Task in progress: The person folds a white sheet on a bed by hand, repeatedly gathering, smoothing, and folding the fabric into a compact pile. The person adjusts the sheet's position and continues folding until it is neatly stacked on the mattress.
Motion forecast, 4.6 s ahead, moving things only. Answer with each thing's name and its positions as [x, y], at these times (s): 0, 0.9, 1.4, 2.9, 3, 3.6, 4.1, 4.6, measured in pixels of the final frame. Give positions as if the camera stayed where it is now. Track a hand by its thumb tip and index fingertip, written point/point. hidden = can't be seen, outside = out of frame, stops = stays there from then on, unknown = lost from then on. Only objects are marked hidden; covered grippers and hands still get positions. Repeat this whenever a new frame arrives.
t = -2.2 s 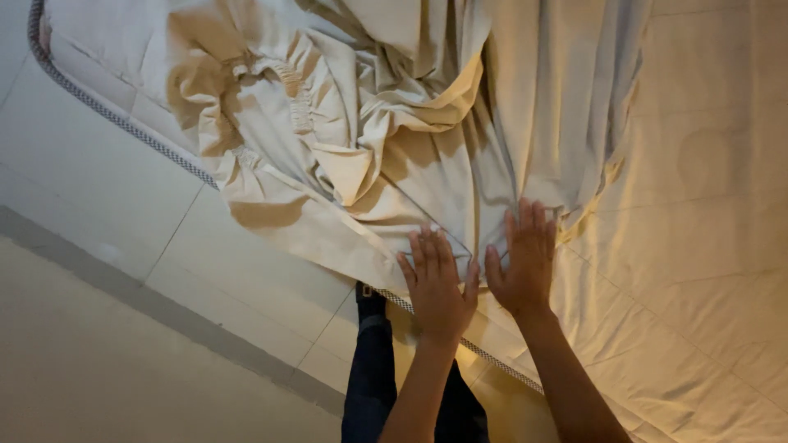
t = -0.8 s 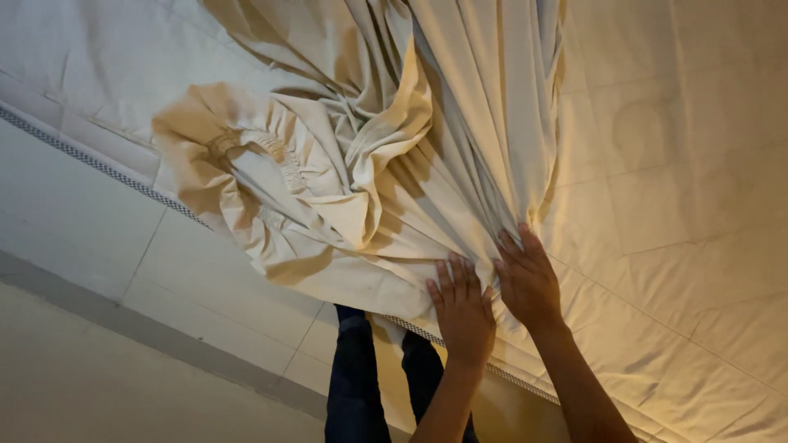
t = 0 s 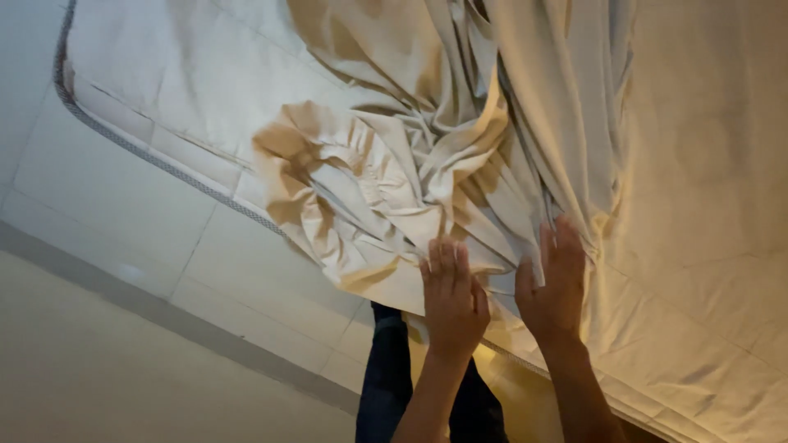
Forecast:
cream fitted bed sheet: [462, 148] [463, 129] [461, 129] [451, 126] [452, 129] [445, 132] [411, 88] [357, 73]
left hand: [474, 280]/[459, 245] [443, 131]/[426, 72] [430, 148]/[417, 95] [408, 201]/[407, 153] [405, 206]/[406, 164] [373, 181]/[390, 151] [265, 121]/[280, 89] [219, 99]/[225, 73]
right hand: [527, 261]/[553, 224] [486, 113]/[503, 64] [487, 131]/[506, 83] [425, 201]/[454, 169] [421, 202]/[446, 169] [405, 200]/[417, 154] [314, 127]/[318, 85] [261, 103]/[267, 55]

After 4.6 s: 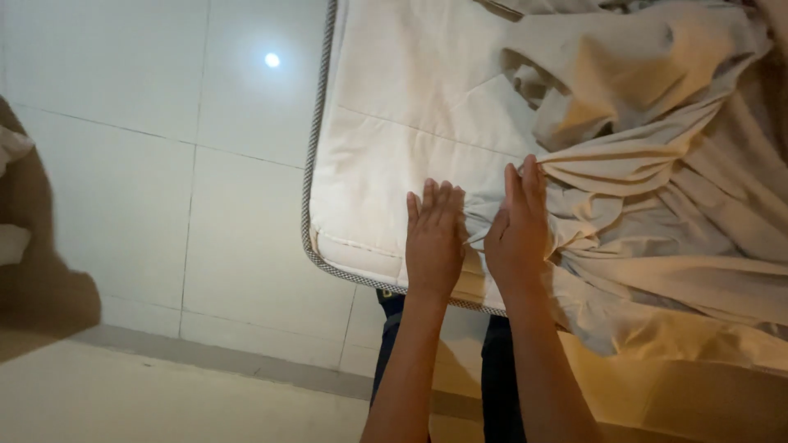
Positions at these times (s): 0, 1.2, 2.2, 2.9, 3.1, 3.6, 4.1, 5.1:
cream fitted bed sheet: [646, 166] [696, 187] [657, 178] [682, 187] [685, 187] [703, 176] [728, 148] [752, 169]
left hand: [457, 215]/[457, 189] [504, 230]/[518, 189] [491, 226]/[472, 187] [607, 263]/[601, 226] [615, 268]/[606, 229] [672, 254]/[685, 219] outside [673, 220]/[663, 180]
right hand: [511, 211]/[513, 166] [585, 247]/[589, 219] [543, 243]/[551, 205] [614, 282]/[635, 247] [621, 273]/[630, 249] [714, 270]/[721, 241] outside [694, 252]/[715, 206]

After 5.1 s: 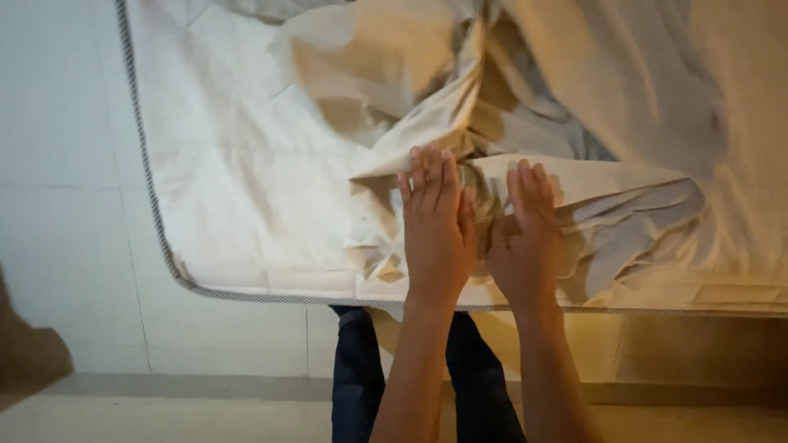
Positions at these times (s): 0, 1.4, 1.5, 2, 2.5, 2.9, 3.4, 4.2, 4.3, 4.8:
cream fitted bed sheet: [517, 129] [538, 122] [538, 117] [575, 86] [574, 96] [530, 106] [502, 127] [507, 130] [505, 129] [498, 151]
left hand: [467, 192]/[449, 154] [470, 177]/[462, 130] [503, 151]/[497, 100] [739, 129]/[767, 68] [701, 155]/[703, 93] [548, 190]/[537, 140] [448, 228]/[448, 179] [461, 236]/[486, 187] [463, 226]/[484, 186] [460, 226]/[469, 186]
right hand: [511, 218]/[515, 170] [526, 180]/[513, 154] [555, 170]/[547, 140] [737, 168]/[753, 133] [730, 177]/[768, 142] [603, 207]/[637, 172] [478, 261]/[516, 233] [471, 248]/[507, 222] [467, 245]/[500, 218] [462, 239]/[489, 219]

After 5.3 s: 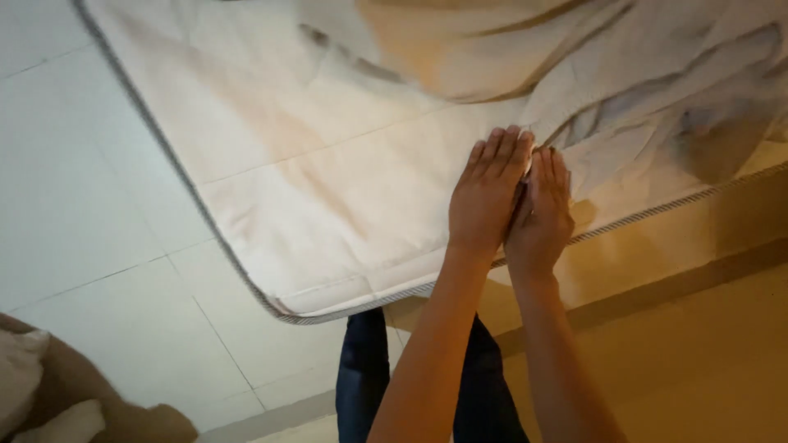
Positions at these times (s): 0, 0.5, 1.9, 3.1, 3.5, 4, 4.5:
cream fitted bed sheet: [585, 68] [407, 121] [511, 118] [306, 208] [329, 189] [435, 145] [440, 144]
left hand: [518, 170]/[523, 131] [325, 236]/[311, 201] [401, 237]/[405, 194] [255, 298]/[235, 267] [267, 304]/[232, 262] [384, 262]/[372, 220] [393, 256]/[381, 218]
right hand: [533, 178]/[537, 151] [332, 243]/[326, 215] [424, 225]/[420, 198] [259, 296]/[248, 270] [306, 299]/[284, 267] [423, 251]/[422, 217] [419, 241]/[412, 218]

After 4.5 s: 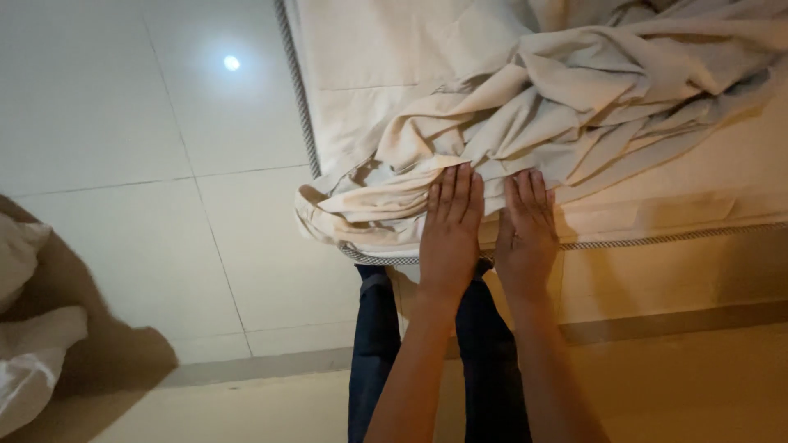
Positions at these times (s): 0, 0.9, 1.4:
cream fitted bed sheet: [573, 105] [438, 109] [432, 112]
left hand: [470, 215]/[473, 172] [341, 246]/[335, 207] [347, 246]/[311, 196]
right hand: [510, 203]/[508, 178] [366, 233]/[360, 208] [392, 230]/[384, 198]

